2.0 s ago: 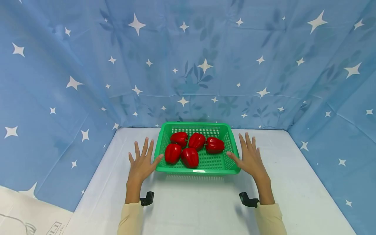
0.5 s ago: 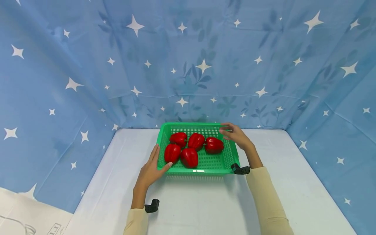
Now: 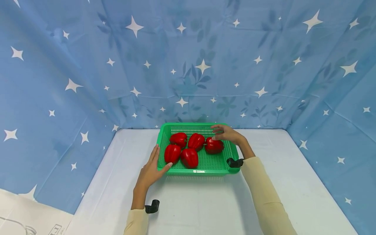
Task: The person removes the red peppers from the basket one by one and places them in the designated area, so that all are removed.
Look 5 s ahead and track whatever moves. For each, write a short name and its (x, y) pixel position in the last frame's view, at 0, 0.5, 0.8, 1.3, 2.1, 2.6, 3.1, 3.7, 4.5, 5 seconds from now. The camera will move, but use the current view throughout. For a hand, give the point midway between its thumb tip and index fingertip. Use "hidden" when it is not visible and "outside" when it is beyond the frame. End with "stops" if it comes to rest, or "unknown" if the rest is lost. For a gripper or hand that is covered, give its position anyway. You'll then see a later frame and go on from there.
red bell pepper: (214, 146) (214, 146) (214, 146) (213, 145) (213, 146) (212, 147) (213, 147) (214, 146) (214, 142) (217, 135)
right hand: (215, 133) (213, 137) (212, 139) (214, 143) (214, 144) (213, 145) (214, 144) (214, 144) (215, 139) (218, 132)

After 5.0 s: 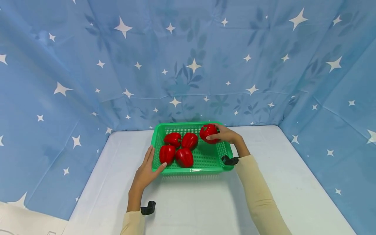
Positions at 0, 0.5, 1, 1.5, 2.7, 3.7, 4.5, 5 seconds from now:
red bell pepper: (210, 134) (213, 127) (225, 122) (235, 125) (243, 141) stops
right hand: (212, 131) (215, 124) (229, 119) (239, 122) (247, 139) (247, 140) (248, 140) (252, 134)

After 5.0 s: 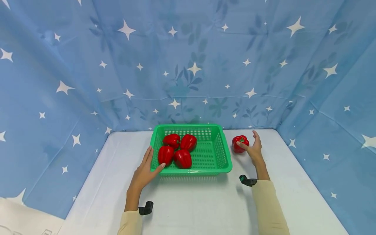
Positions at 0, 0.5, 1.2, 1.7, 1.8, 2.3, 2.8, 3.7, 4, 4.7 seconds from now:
right hand: (250, 137) (248, 128) (231, 119) (213, 125) (210, 128) (202, 136) (197, 141) (195, 142) (193, 143) (196, 142)

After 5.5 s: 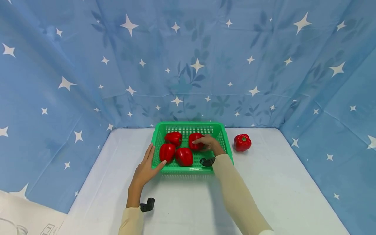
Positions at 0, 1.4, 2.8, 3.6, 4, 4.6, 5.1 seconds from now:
red bell pepper: (196, 142) (198, 132) (233, 125) (265, 131) (266, 140) (261, 146) (260, 145)
right hand: (200, 140) (203, 129) (239, 123) (271, 132) (273, 140) (267, 147) (267, 147)

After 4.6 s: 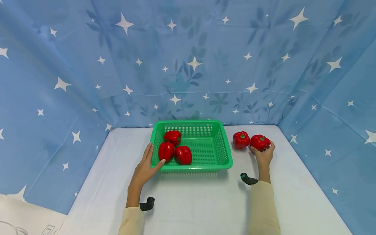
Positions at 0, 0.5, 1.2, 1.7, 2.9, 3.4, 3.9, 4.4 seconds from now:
right hand: (266, 144) (266, 144) (263, 145) (262, 145) (266, 145) (270, 137) (258, 119) (225, 117)

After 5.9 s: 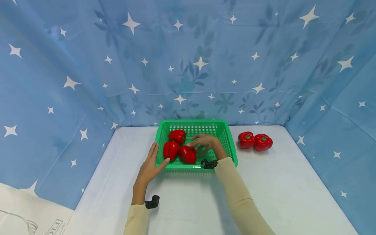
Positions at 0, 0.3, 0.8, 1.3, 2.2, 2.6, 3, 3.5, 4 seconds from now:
red bell pepper: (188, 155) (188, 155) (188, 155) (187, 156) (190, 151) (191, 148) (194, 145) (198, 140) (204, 132)
right hand: (191, 143) (190, 145) (188, 148) (186, 153) (190, 146) (192, 145) (194, 141) (199, 136) (207, 127)

